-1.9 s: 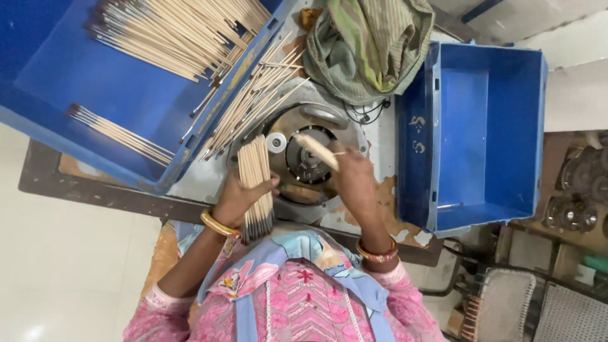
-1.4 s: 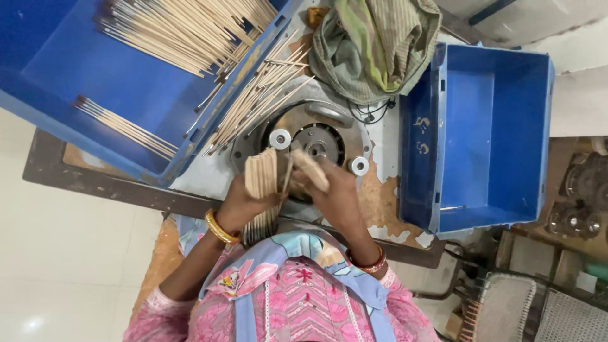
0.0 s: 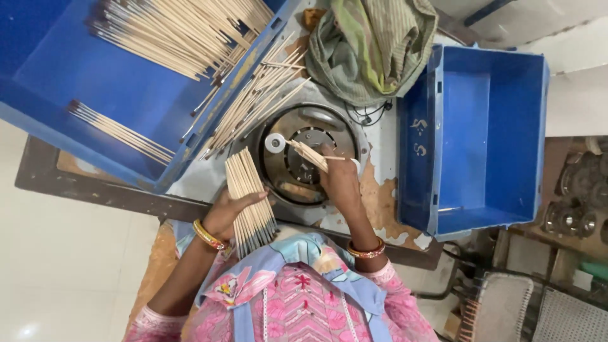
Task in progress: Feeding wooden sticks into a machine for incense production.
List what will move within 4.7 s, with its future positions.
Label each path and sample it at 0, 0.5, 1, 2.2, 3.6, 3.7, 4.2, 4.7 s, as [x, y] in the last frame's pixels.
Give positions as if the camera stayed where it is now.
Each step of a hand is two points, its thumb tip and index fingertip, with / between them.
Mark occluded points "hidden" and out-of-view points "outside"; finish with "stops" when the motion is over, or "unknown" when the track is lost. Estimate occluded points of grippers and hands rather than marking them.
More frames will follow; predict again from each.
large bundle of dark-tipped wooden sticks: [249, 201] [253, 178] [253, 197] [260, 198] [276, 185] [257, 177] [255, 197] [255, 194]
small bundle of wooden sticks: [316, 160] [336, 154] [323, 168] [322, 157] [312, 192] [356, 166] [325, 164] [326, 155]
left hand: [262, 191]/[262, 179] [273, 186]/[270, 171] [269, 199]/[268, 179] [274, 188]/[273, 178] [288, 191]/[289, 167] [281, 184]/[280, 169] [272, 198]/[270, 181] [269, 189]/[270, 180]
right hand: [325, 162]/[325, 144] [337, 161]/[337, 143] [308, 173]/[310, 162] [333, 165]/[332, 151] [315, 194]/[318, 182] [335, 175]/[337, 158] [317, 167]/[320, 154] [334, 164]/[335, 149]

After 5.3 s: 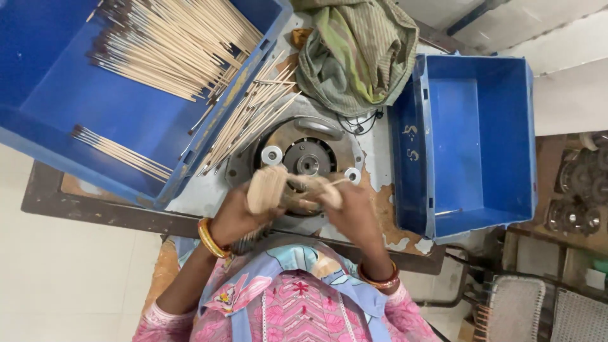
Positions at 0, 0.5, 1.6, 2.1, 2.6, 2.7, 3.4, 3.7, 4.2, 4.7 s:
large bundle of dark-tipped wooden sticks: [263, 198] [248, 207] [274, 194] [246, 206] [259, 204] [257, 207] [259, 201] [254, 207] [259, 198] [263, 194]
small bundle of wooden sticks: [325, 192] [313, 163] [304, 199] [313, 164] [317, 164] [314, 165] [316, 164] [312, 166] [318, 165] [313, 185]
left hand: [278, 206]/[275, 181] [261, 209]/[262, 197] [282, 204]/[283, 186] [259, 201]/[258, 190] [277, 197]/[276, 187] [273, 195]/[272, 182] [277, 196]/[274, 185] [268, 205]/[268, 195] [277, 194]/[276, 183] [282, 203]/[277, 184]
right hand: [313, 195]/[318, 182] [316, 171]/[317, 152] [308, 203]/[305, 187] [318, 171]/[318, 154] [334, 176]/[331, 156] [324, 172]/[323, 153] [329, 175]/[328, 154] [317, 172]/[318, 157] [331, 177]/[331, 156] [308, 192]/[305, 178]

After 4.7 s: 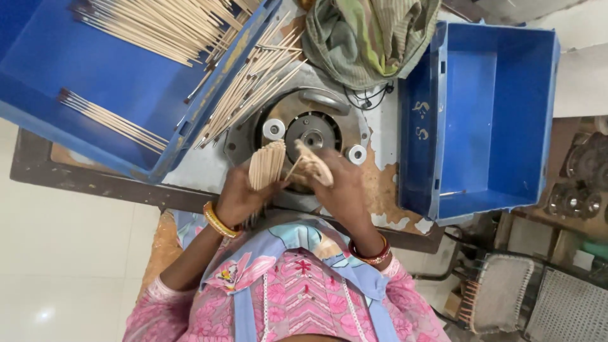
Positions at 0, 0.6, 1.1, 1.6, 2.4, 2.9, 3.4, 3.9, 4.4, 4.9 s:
large bundle of dark-tipped wooden sticks: [263, 176] [250, 190] [256, 170] [253, 185] [268, 189] [269, 191] [241, 184] [82, 88] [89, 24] outside
small bundle of wooden sticks: [316, 167] [314, 149] [330, 156] [333, 151] [336, 166] [329, 164] [342, 180] [449, 196] [443, 164] [444, 164]
left hand: [283, 185]/[278, 166] [264, 186]/[265, 177] [275, 181]/[275, 164] [268, 180]/[267, 172] [285, 190]/[284, 181] [288, 196]/[284, 182] [262, 177]/[256, 164] [109, 99]/[117, 90] [119, 6]/outside outside
right hand: [311, 175]/[308, 160] [320, 154]/[321, 133] [326, 166]/[329, 153] [334, 156]/[336, 139] [313, 165]/[316, 161] [306, 161]/[310, 162] [329, 193]/[332, 183] [443, 166]/[447, 158] [432, 164]/[437, 166] [428, 166]/[434, 166]

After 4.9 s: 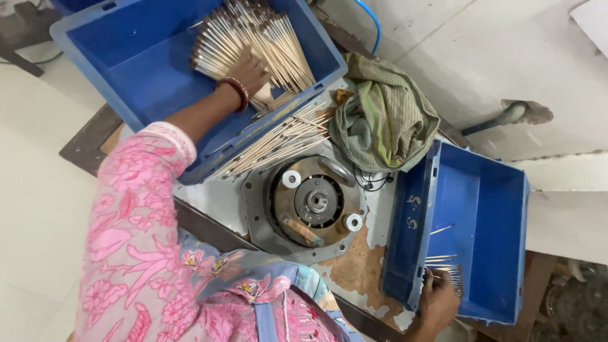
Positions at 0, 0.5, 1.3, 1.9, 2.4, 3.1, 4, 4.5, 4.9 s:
large bundle of dark-tipped wooden sticks: [231, 68] [205, 80] [217, 124] [302, 224] [295, 237] [261, 234] [269, 237] [285, 242] [294, 243]
left hand: [256, 79]/[265, 71] [246, 86]/[245, 80] [234, 123]/[226, 107] [317, 223]/[322, 201] [303, 246]/[315, 226] [280, 216]/[279, 208] [288, 223]/[287, 212] [305, 235]/[308, 224] [311, 242]/[314, 223]
right hand: [428, 272]/[433, 274] [429, 272]/[433, 274] [431, 272]/[435, 276] [344, 189]/[346, 181] [311, 221]/[322, 198] [343, 215]/[345, 221] [343, 216]/[343, 213] [354, 207]/[342, 216] [354, 206]/[343, 206]

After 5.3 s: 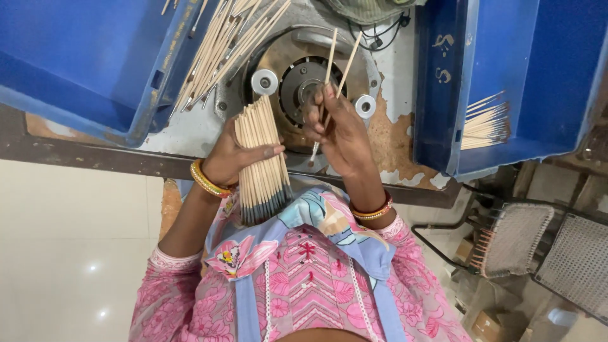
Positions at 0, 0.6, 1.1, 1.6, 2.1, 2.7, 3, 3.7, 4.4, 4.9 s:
large bundle of dark-tipped wooden sticks: [261, 161] [254, 162] [222, 166] [257, 141] [215, 171] [225, 168] [218, 171] [219, 165] [220, 170] [235, 149]
small bundle of wooden sticks: [330, 93] [319, 131] [315, 102] [279, 143] [302, 95] [305, 93] [306, 96] [300, 95] [308, 105] [286, 140]
left hand: [278, 152]/[273, 122] [278, 159]/[279, 125] [237, 145]/[236, 133] [264, 159]/[257, 120] [234, 152]/[231, 124] [247, 155]/[245, 127] [235, 155]/[231, 124] [229, 144]/[229, 129] [234, 142]/[234, 125] [254, 152]/[251, 114]
right hand: [332, 94]/[320, 103] [324, 136]/[320, 128] [318, 108]/[318, 104] [295, 148]/[292, 130] [309, 104]/[308, 94] [328, 118]/[324, 111] [311, 109]/[306, 101] [311, 106]/[306, 97] [319, 119]/[319, 98] [301, 145]/[297, 125]

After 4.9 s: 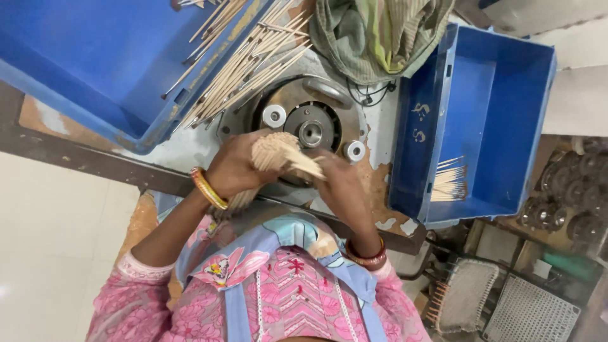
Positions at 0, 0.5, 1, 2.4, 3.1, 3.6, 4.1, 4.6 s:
large bundle of dark-tipped wooden sticks: [261, 166] [245, 175] [248, 184] [252, 179] [262, 176] [222, 176] [243, 156] [245, 177]
small bundle of wooden sticks: [306, 164] [321, 133] [321, 132] [348, 153] [294, 163] [334, 115] [417, 128] [321, 134]
left hand: [278, 171]/[280, 138] [263, 165]/[259, 145] [267, 162]/[261, 142] [279, 174]/[276, 140] [277, 176]/[276, 144] [234, 161]/[229, 140] [263, 148]/[259, 134] [260, 161]/[256, 148]
right hand: [318, 171]/[317, 153] [323, 141]/[319, 133] [336, 152]/[335, 137] [327, 160]/[330, 149] [299, 172]/[305, 161] [322, 131]/[327, 120] [384, 136]/[380, 136] [326, 140]/[328, 127]

